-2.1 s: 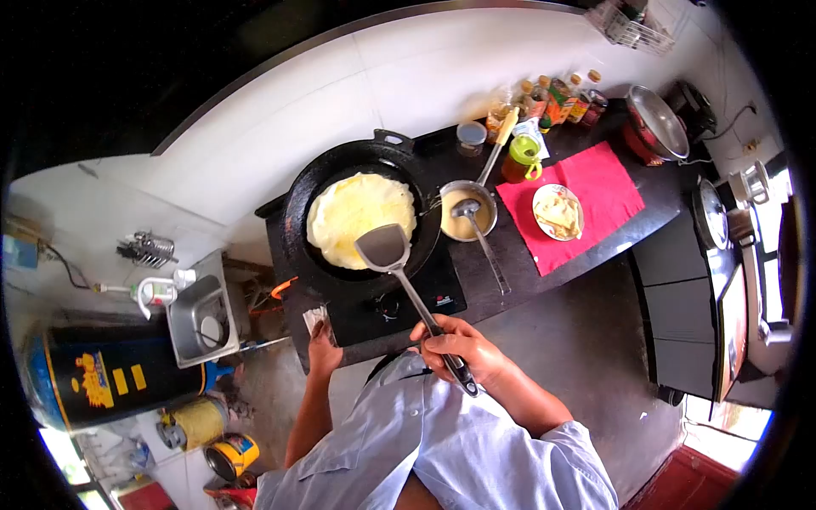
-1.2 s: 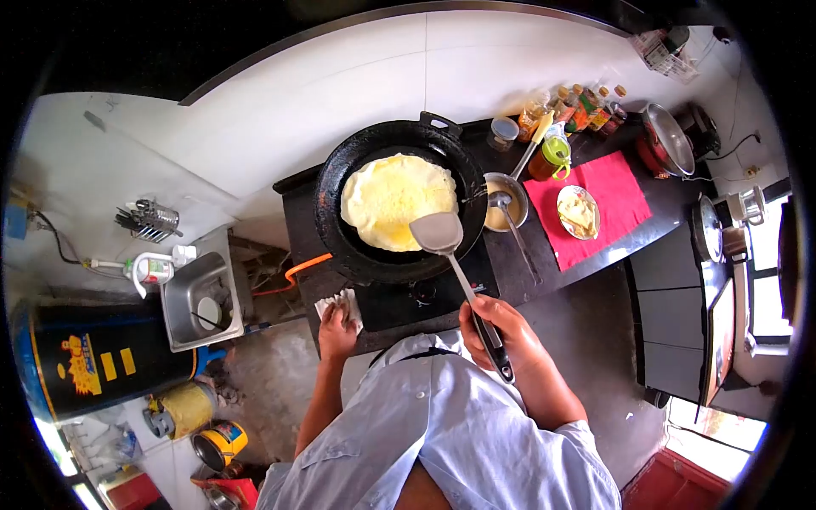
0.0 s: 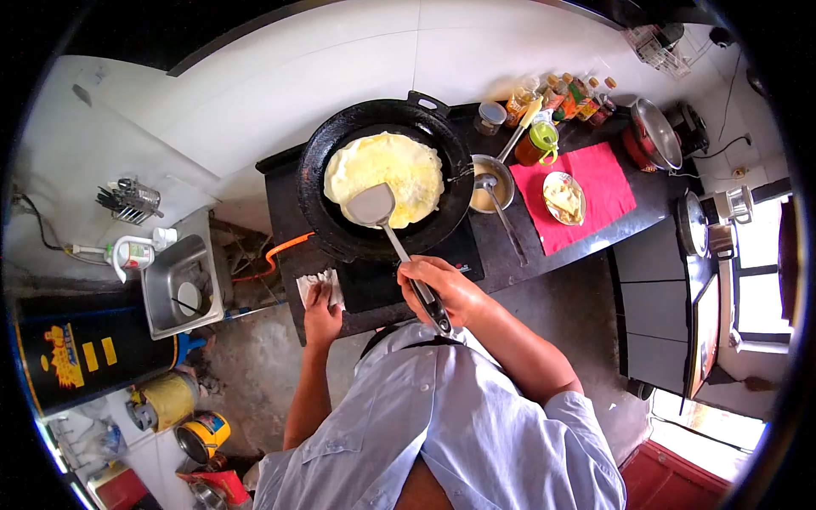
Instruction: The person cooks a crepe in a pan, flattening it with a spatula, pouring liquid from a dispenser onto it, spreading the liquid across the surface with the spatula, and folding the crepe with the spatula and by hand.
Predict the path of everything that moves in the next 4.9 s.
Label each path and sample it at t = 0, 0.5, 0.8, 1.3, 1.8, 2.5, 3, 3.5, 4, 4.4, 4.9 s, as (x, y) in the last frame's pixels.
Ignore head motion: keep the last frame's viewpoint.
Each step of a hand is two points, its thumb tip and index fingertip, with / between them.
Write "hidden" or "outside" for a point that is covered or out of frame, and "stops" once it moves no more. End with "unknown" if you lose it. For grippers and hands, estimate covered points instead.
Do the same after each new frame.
metal spatula with black handle: (400, 251) (480, 239) (462, 243) (483, 231) (486, 233) (454, 220) (435, 222) (483, 251) (492, 229) (490, 219) (493, 220)
right hand: (406, 264)/(405, 283) (492, 258)/(490, 273) (477, 260)/(476, 278) (486, 252)/(482, 269) (489, 262)/(495, 277) (462, 232)/(455, 250) (439, 232)/(432, 250) (492, 260)/(488, 282) (501, 219)/(490, 249) (501, 206)/(495, 228) (504, 210)/(496, 228)

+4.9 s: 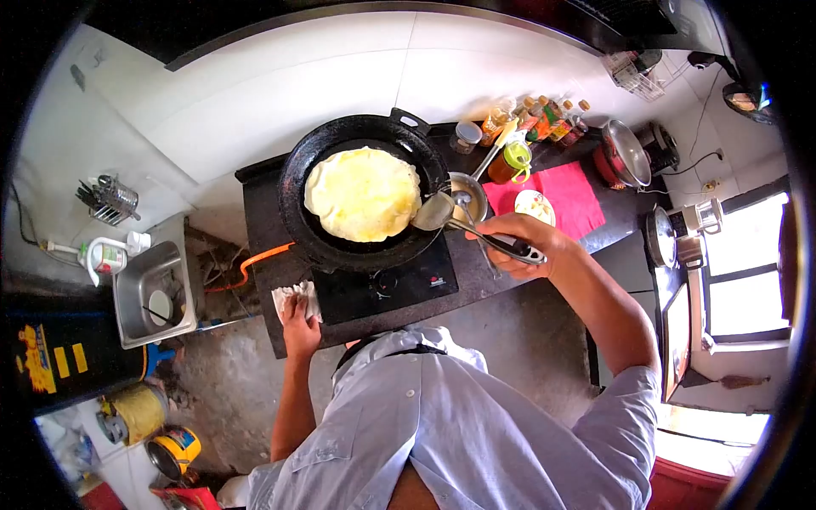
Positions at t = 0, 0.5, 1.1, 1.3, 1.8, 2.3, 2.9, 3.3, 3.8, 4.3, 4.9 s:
metal spatula with black handle: (473, 232) (476, 220) (470, 210) (470, 209) (435, 271) (417, 287) (427, 284) (446, 287) (445, 281) (434, 282) (439, 288)
right hand: (484, 223)/(476, 240) (480, 218)/(488, 231) (474, 212)/(477, 226) (475, 213)/(476, 226) (455, 282)/(448, 302) (430, 296)/(430, 322) (433, 288)/(433, 318) (450, 288)/(449, 319) (446, 294)/(446, 319) (439, 315)/(426, 316) (445, 312)/(425, 304)

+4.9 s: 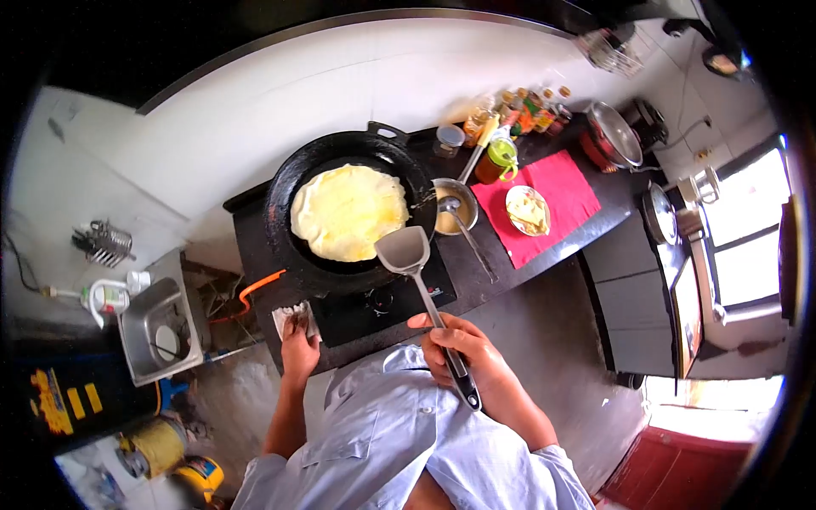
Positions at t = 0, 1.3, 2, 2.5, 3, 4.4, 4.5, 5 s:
metal spatula with black handle: (428, 303) (397, 297) (399, 306) (373, 305) (363, 303) (424, 295) stops
right hand: (437, 328)/(416, 321) (408, 293)/(398, 317) (411, 305)/(404, 328) (381, 297)/(376, 321) (382, 297)/(374, 320) (444, 314)/(436, 334) (445, 313)/(437, 333) (443, 319)/(440, 339)

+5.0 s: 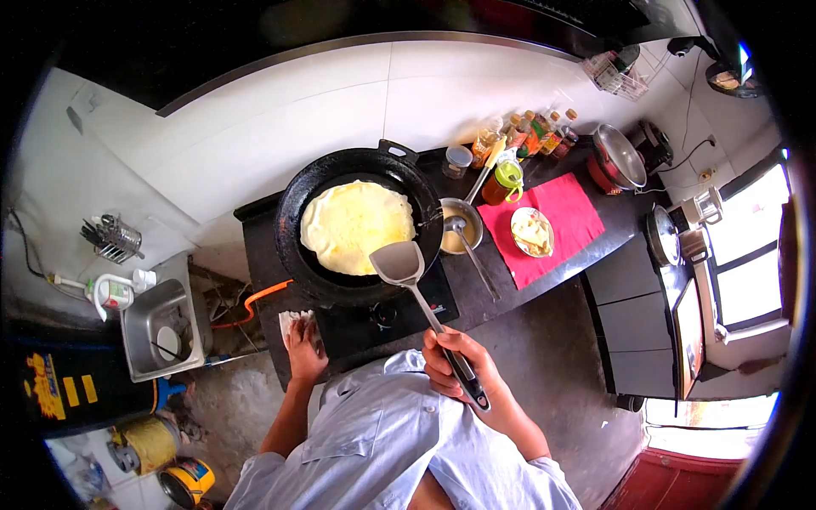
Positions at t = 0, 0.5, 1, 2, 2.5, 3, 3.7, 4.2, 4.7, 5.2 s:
metal spatula with black handle: (428, 312) (426, 318) (420, 314) (449, 305) (469, 291) (477, 286) (477, 284) (470, 280) (452, 286) (454, 290)
left hand: (320, 346)/(312, 320) (320, 346)/(313, 320) (317, 341)/(311, 321) (398, 323)/(384, 303) (400, 317)/(389, 302) (400, 317)/(390, 301) (399, 317)/(388, 302) (393, 322)/(381, 301) (385, 326)/(378, 304) (392, 325)/(384, 301)
right hand: (444, 332)/(440, 352) (442, 338)/(436, 356) (435, 333)/(427, 350) (464, 326)/(457, 340) (484, 308)/(485, 327) (491, 300)/(499, 321) (493, 300)/(487, 313) (486, 295)/(491, 316) (467, 303)/(456, 315) (468, 307)/(456, 319)

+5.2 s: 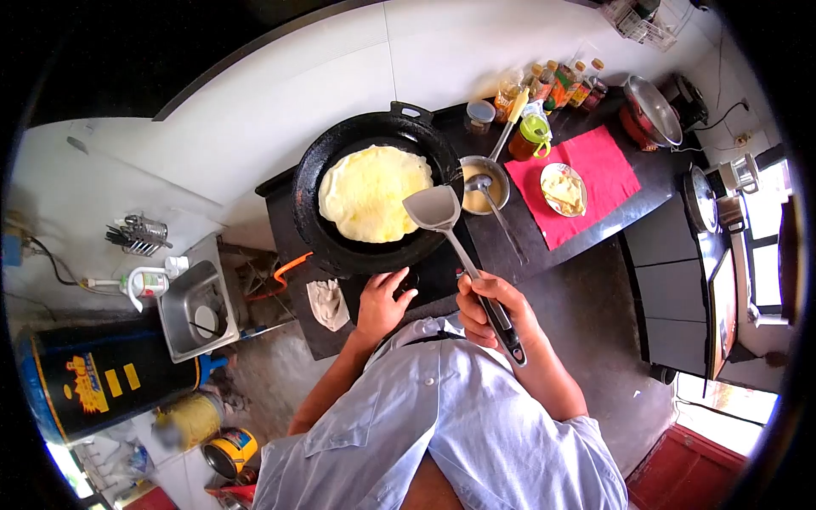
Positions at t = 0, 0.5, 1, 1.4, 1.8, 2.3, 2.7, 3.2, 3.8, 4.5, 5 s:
metal spatula with black handle: (465, 261) (460, 263) (448, 276) (450, 267) (450, 265) (451, 273) (447, 271) (463, 246) (491, 212) (485, 221) (472, 226)
left hand: (414, 292)/(405, 268) (397, 308)/(389, 288) (361, 295)/(355, 277) (362, 295)/(357, 278) (361, 294)/(357, 276) (362, 293)/(358, 277) (364, 295)/(358, 281) (372, 304)/(367, 290) (395, 318)/(389, 305) (419, 318)/(411, 306) (405, 316)/(399, 303)
right hand: (480, 280)/(468, 292) (473, 275)/(468, 295) (446, 276)/(445, 297) (447, 270)/(444, 291) (450, 267)/(447, 288) (453, 275)/(451, 297) (453, 279)/(445, 300) (458, 273)/(457, 283) (494, 248)/(497, 250) (480, 242)/(485, 246) (462, 242)/(466, 252)

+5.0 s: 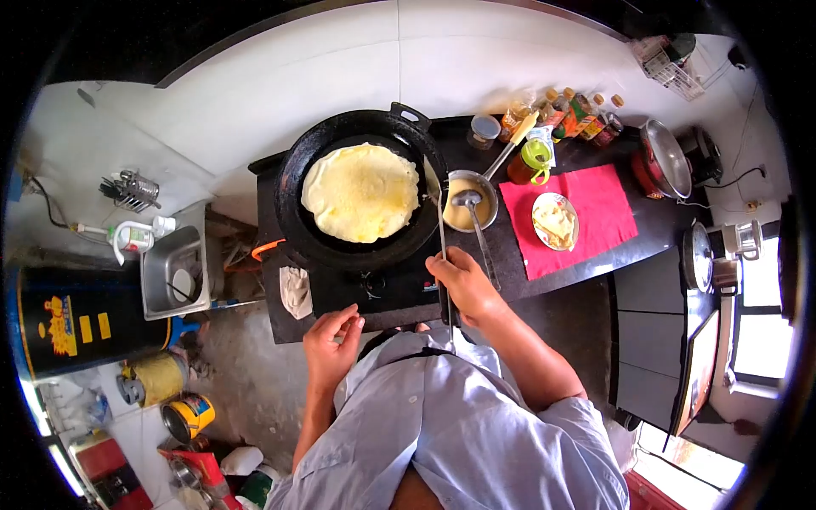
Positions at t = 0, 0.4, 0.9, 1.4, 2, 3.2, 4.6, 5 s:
metal spatula with black handle: (442, 244) (423, 246) (419, 252) (432, 253) (414, 276) (365, 299) (373, 293) (389, 279)
left hand: (360, 320)/(355, 306) (346, 303)/(343, 286) (329, 300)/(327, 285) (331, 297)/(327, 283) (319, 291)/(314, 276) (298, 289)/(293, 273) (348, 243)/(353, 223) (350, 232)/(353, 214)
right hand: (429, 258)/(431, 268) (408, 256)/(410, 272) (410, 264)/(413, 279) (437, 260)/(429, 275) (432, 277)/(416, 298) (370, 297)/(362, 320) (379, 296)/(368, 319) (396, 280)/(384, 303)

